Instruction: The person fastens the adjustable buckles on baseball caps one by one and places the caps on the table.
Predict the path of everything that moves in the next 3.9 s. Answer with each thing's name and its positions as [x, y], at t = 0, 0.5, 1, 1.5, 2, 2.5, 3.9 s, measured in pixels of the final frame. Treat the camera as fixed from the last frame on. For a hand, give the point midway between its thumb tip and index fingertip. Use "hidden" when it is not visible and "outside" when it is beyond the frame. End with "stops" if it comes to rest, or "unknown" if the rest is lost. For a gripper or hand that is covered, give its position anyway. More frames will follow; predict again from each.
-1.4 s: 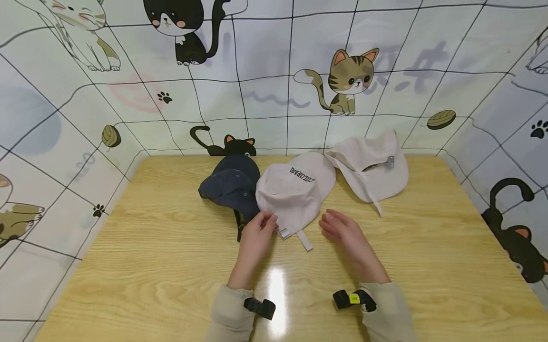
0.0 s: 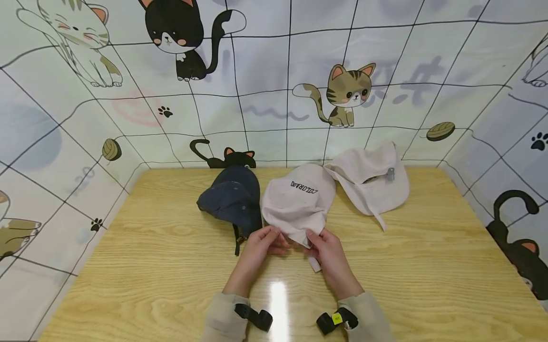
left hand: [286, 235] [288, 223] [287, 223] [279, 229] [276, 232] [292, 235] [287, 228]

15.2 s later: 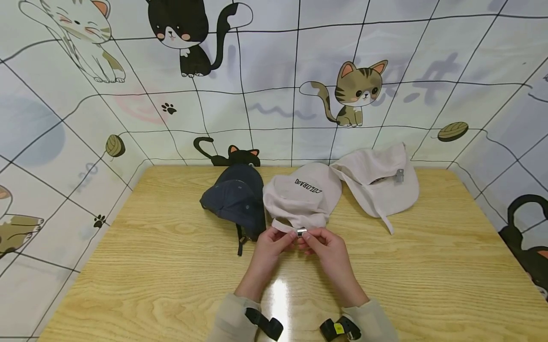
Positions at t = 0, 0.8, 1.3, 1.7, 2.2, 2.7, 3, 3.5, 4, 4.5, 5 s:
right hand: [307, 235] [309, 235] [308, 234] [309, 235] [317, 229] [315, 230] [314, 230] [311, 232] stops

